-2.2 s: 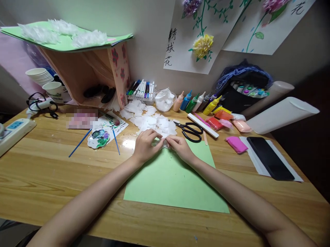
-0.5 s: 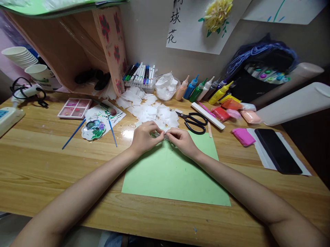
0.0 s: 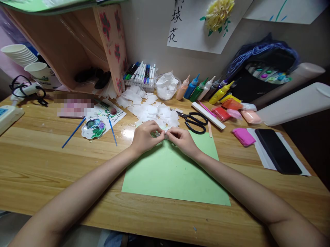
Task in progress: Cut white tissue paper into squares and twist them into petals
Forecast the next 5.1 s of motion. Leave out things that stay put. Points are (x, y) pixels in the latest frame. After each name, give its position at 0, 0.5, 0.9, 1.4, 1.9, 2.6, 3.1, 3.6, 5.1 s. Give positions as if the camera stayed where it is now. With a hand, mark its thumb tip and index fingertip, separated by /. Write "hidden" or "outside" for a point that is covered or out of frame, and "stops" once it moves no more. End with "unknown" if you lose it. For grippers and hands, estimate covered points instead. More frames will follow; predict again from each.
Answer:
left hand: (164, 132)/(162, 134) (164, 132)/(162, 135) (164, 131)/(164, 133) (166, 132)/(167, 131) (161, 128)/(160, 131) (152, 122)/(151, 119) (165, 132)/(164, 133) (165, 132)/(164, 134) (155, 121)/(156, 126)

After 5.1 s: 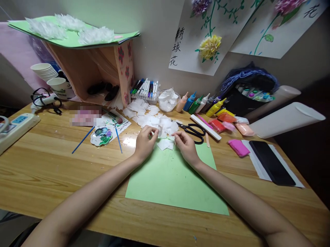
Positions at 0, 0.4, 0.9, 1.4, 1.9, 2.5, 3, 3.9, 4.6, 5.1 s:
left hand: (158, 131)/(159, 135) (166, 140)/(167, 138) (166, 141)/(165, 142) (166, 141)/(165, 143) (169, 144)/(169, 141) (159, 132)/(159, 135) (148, 128)/(148, 121) (165, 137)/(162, 143) stops

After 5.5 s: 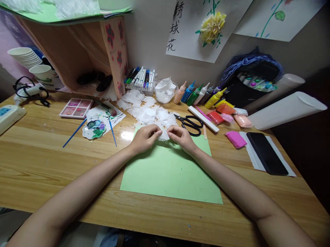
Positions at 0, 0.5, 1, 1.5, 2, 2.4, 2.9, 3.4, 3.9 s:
left hand: (162, 132)/(159, 137) (163, 131)/(159, 132) (166, 137)/(163, 137) (162, 134)/(160, 138) (145, 120)/(143, 121) (166, 135)/(163, 131) (166, 137)/(163, 133) (158, 127)/(158, 127) (159, 129)/(160, 126)
right hand: (167, 133)/(167, 136) (167, 133)/(168, 136) (166, 133)/(169, 137) (166, 136)/(168, 139) (171, 128)/(173, 131) (166, 132)/(166, 135) (166, 132)/(167, 134) stops

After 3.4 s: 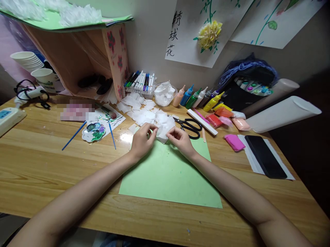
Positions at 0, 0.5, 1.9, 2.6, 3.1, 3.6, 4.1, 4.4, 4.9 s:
left hand: (157, 130)/(158, 131) (159, 132)/(159, 129) (162, 138)/(163, 135) (163, 138)/(161, 138) (160, 135)/(159, 136) (150, 128)/(150, 129) (142, 126)/(142, 120) (147, 128)/(149, 124) (160, 134)/(156, 141)
right hand: (166, 134)/(168, 137) (167, 133)/(168, 136) (165, 135)/(165, 137) (165, 137)/(165, 140) (167, 135)/(168, 138) (173, 130)/(175, 132) (165, 140)/(166, 138) stops

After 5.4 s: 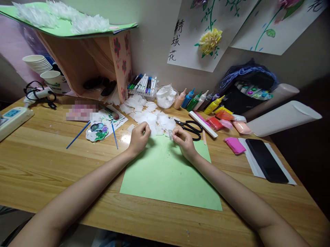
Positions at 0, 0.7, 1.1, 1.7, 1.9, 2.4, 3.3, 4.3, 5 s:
white tissue paper petal piece: (171, 134) (162, 138) (165, 138) (163, 138) (163, 134) (164, 136) stops
left hand: (149, 126)/(146, 134) (161, 135)/(160, 134) (163, 139)/(162, 138) (161, 136)/(160, 138) (161, 133)/(160, 135) (164, 138)/(164, 136) (162, 136)/(162, 139) (164, 138)/(163, 136) (162, 138)/(161, 138)
right hand: (171, 135)/(172, 139) (165, 137)/(164, 141) (168, 134)/(171, 146) (165, 138)/(162, 138) (164, 140)/(164, 135) (166, 136)/(165, 139) (166, 138)/(165, 141) (167, 136)/(166, 142) (166, 136)/(170, 147)

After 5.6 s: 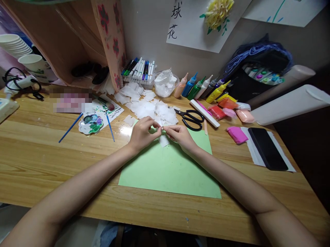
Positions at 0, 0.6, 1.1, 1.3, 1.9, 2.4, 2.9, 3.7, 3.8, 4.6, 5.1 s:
right hand: (164, 128)/(163, 134) (162, 129)/(163, 131) (164, 128)/(163, 130) (164, 128)/(163, 129) (164, 129)/(162, 129) (164, 129)/(162, 129) (163, 129)/(161, 130) (163, 129)/(161, 130) (163, 129)/(162, 130) (163, 133)/(159, 132) (163, 134)/(157, 127)

